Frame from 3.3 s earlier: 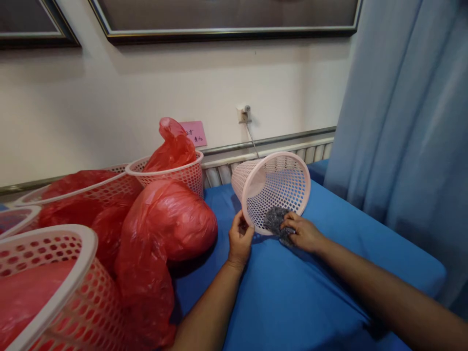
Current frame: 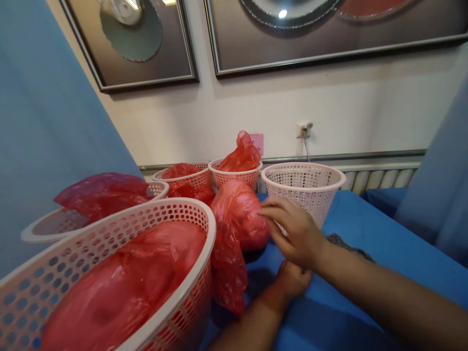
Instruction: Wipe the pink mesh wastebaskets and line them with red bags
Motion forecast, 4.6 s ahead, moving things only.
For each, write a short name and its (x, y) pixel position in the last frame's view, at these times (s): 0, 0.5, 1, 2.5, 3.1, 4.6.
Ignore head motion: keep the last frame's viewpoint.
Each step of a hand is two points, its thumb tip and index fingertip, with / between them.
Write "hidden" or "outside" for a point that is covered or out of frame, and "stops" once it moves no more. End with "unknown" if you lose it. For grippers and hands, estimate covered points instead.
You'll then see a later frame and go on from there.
red plastic bag: (194, 192) (194, 192) (200, 181) (335, 253) (330, 253) (346, 245)
right hand: (270, 224)/(255, 214) (197, 196)/(199, 197) (228, 154)/(220, 150) (419, 229)/(412, 227) (364, 253)/(358, 241) (379, 250)/(372, 239)

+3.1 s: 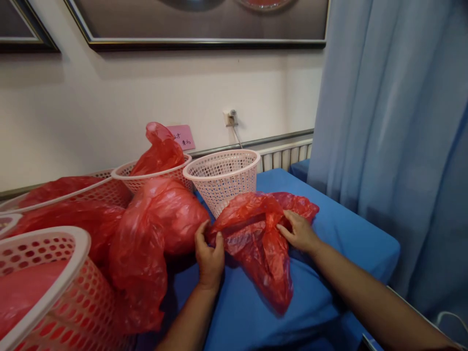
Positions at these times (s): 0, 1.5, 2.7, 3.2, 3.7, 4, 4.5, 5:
red plastic bag: (262, 234) (274, 222) (261, 225) (259, 233) (264, 236) (268, 240) (267, 244) (268, 247)
left hand: (220, 233)/(209, 223) (257, 254)/(254, 245) (212, 233)/(217, 241) (221, 240)/(213, 229) (219, 236)/(223, 240) (253, 254)/(249, 269) (240, 243)/(237, 228) (243, 255)/(247, 260)
right hand: (280, 225)/(276, 217) (291, 218)/(287, 210) (284, 221)/(282, 218) (283, 233)/(275, 230) (290, 227)/(287, 230) (290, 229)/(282, 209) (276, 239)/(262, 231) (280, 230)/(272, 229)

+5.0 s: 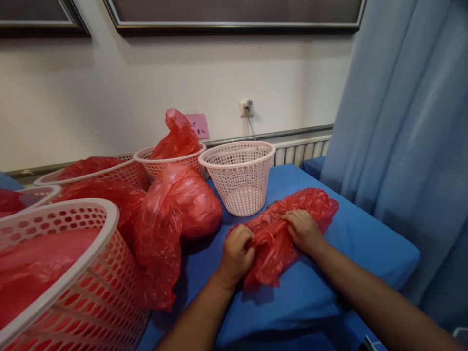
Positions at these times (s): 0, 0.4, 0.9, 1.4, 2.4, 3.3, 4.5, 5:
red plastic bag: (278, 236) (282, 234) (281, 234) (279, 221) (282, 219) (287, 210) (296, 195) outside
left hand: (252, 242)/(256, 247) (238, 232)/(228, 215) (244, 232)/(248, 233) (270, 237)/(268, 221) (267, 244)/(269, 244) (269, 246)/(270, 234) (251, 228)/(255, 223) outside
right hand: (289, 223)/(281, 221) (291, 218)/(287, 213) (294, 216)/(288, 214) (296, 215)/(292, 205) (300, 208)/(304, 214) (302, 209)/(302, 211) (335, 197)/(333, 195) (272, 44)/(268, 49)

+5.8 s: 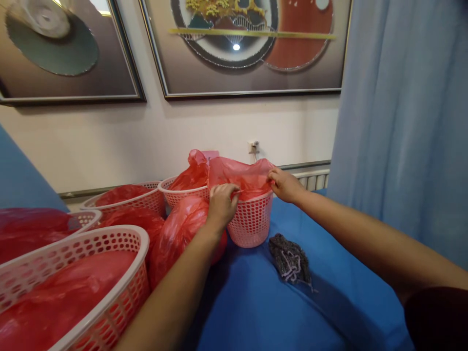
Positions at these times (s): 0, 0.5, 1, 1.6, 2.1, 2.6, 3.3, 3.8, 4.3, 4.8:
red plastic bag: (243, 176) (245, 181) (248, 182) (259, 183) (258, 183) (258, 183) (256, 185) (258, 184) (253, 181) (260, 179)
left hand: (238, 193)/(241, 192) (229, 214)/(234, 214) (234, 213)/(237, 211) (230, 199)/(232, 198) (228, 212)/(231, 203) (233, 209)/(242, 201) (234, 207)/(236, 204) (241, 203)/(244, 204) (243, 202)/(243, 203) (255, 177)/(246, 173)
right hand: (273, 184)/(265, 182) (281, 199)/(277, 199) (262, 204)/(252, 196) (289, 192)/(281, 192) (289, 192)/(284, 194) (270, 206)/(261, 198) (283, 194)/(274, 195) (259, 203)/(253, 200) (273, 198)/(264, 197) (265, 202)/(257, 199)

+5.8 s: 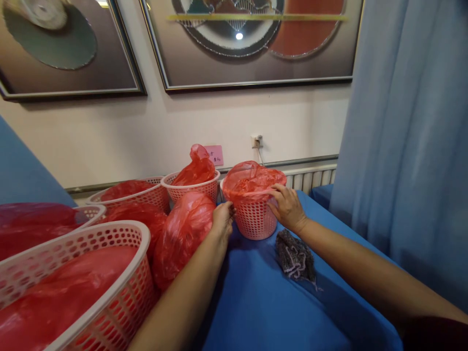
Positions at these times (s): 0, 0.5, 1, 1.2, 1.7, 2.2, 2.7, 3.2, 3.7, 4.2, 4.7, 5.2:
red plastic bag: (253, 181) (253, 182) (259, 181) (266, 181) (262, 182) (260, 180) (261, 181) (256, 179) (254, 181) (252, 182) (255, 180) (257, 183)
left hand: (234, 204)/(232, 205) (235, 204)/(233, 205) (233, 193)/(238, 176) (246, 187)/(254, 184) (237, 202)/(241, 200) (241, 204)/(245, 201) (246, 204)/(250, 202) (253, 185)/(252, 173) (248, 203)/(250, 204) (247, 213)/(250, 211) (233, 188)/(234, 193) (238, 206)/(233, 200)
right hand: (270, 201)/(268, 196) (264, 203)/(260, 194) (288, 186)/(280, 187) (291, 186)/(282, 186) (297, 185)/(288, 176) (275, 197)/(272, 198) (264, 199)/(256, 190) (274, 196)/(272, 186) (274, 197)/(274, 184) (261, 197)/(255, 193) (282, 187)/(277, 187) (277, 193)/(270, 191)

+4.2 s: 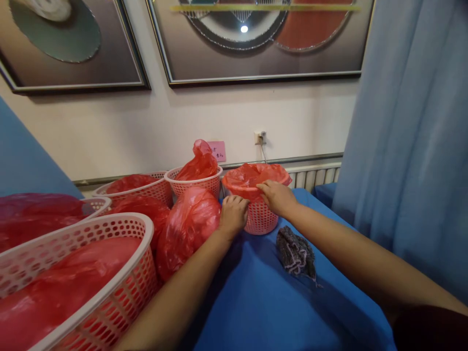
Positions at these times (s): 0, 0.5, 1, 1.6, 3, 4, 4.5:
left hand: (248, 209)/(252, 207) (235, 184)/(236, 189) (240, 202)/(235, 195) (249, 200)/(254, 195) (251, 199)/(241, 198) (255, 202)/(250, 201) (255, 173)/(249, 178)
right hand: (263, 193)/(257, 189) (284, 184)/(279, 184) (280, 190)/(272, 188) (276, 197)/(270, 180) (267, 190)/(266, 194) (268, 193)/(265, 180) (262, 193)/(266, 196)

